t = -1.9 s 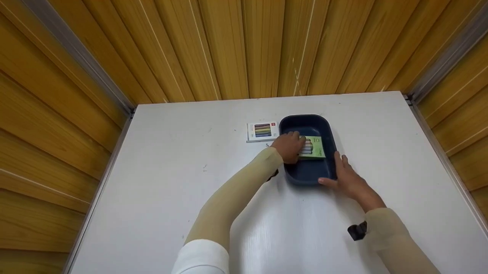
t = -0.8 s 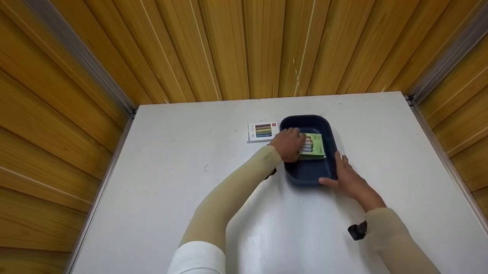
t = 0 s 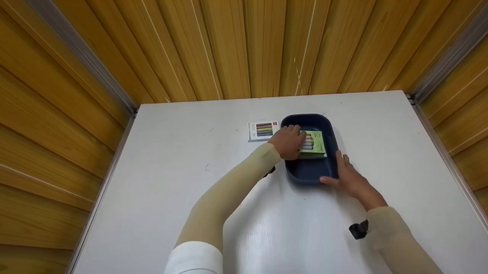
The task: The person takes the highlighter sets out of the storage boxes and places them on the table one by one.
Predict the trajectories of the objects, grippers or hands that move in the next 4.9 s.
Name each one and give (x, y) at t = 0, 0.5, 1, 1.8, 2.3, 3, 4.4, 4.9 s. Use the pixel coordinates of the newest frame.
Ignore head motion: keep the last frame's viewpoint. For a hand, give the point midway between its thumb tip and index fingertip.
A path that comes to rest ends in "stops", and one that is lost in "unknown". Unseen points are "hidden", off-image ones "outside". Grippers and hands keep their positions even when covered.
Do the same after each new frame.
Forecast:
green panda highlighter box: (304, 142) (303, 141) (300, 140) (296, 139) (294, 139) (291, 138) (284, 137) (280, 140)
left hand: (306, 145) (305, 144) (303, 145) (298, 144) (296, 144) (293, 143) (286, 140) (282, 140)

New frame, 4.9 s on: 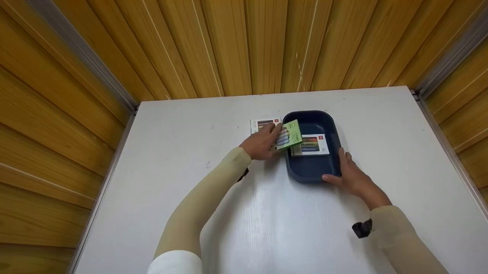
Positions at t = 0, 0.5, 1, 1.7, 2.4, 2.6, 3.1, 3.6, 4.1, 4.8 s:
green panda highlighter box: (281, 137) (279, 138) (276, 139) (271, 140) (267, 141) (264, 140) (265, 142) (266, 147) stops
left hand: (284, 137) (282, 140) (278, 140) (274, 142) (268, 142) (267, 141) (266, 146) (268, 150) (268, 148) (272, 149)

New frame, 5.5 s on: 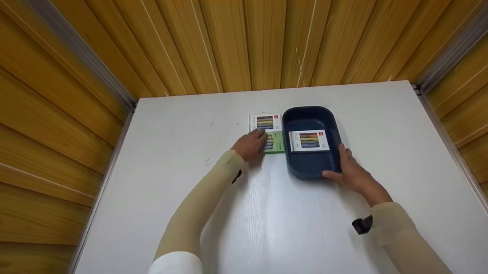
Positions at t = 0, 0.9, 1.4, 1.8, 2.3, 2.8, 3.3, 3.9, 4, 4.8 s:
left hand: (270, 146) (273, 143) (275, 141) (277, 140) (281, 138) (285, 138) (289, 139) (295, 140) (296, 140) (303, 142)

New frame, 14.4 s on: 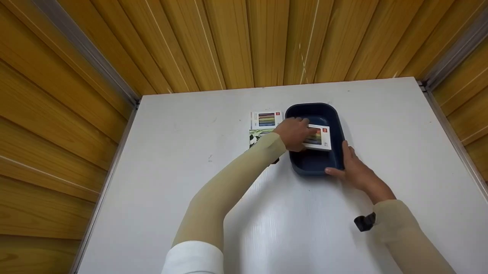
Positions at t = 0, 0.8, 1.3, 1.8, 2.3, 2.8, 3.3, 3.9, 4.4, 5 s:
white highlighter box: (311, 136) (306, 135) (305, 135) (301, 135) (299, 135) (296, 135) (294, 134) (292, 134) (288, 134) (283, 134)
left hand: (315, 143) (310, 143) (308, 143) (305, 143) (303, 143) (300, 143) (298, 143) (296, 142) (291, 140) (286, 140)

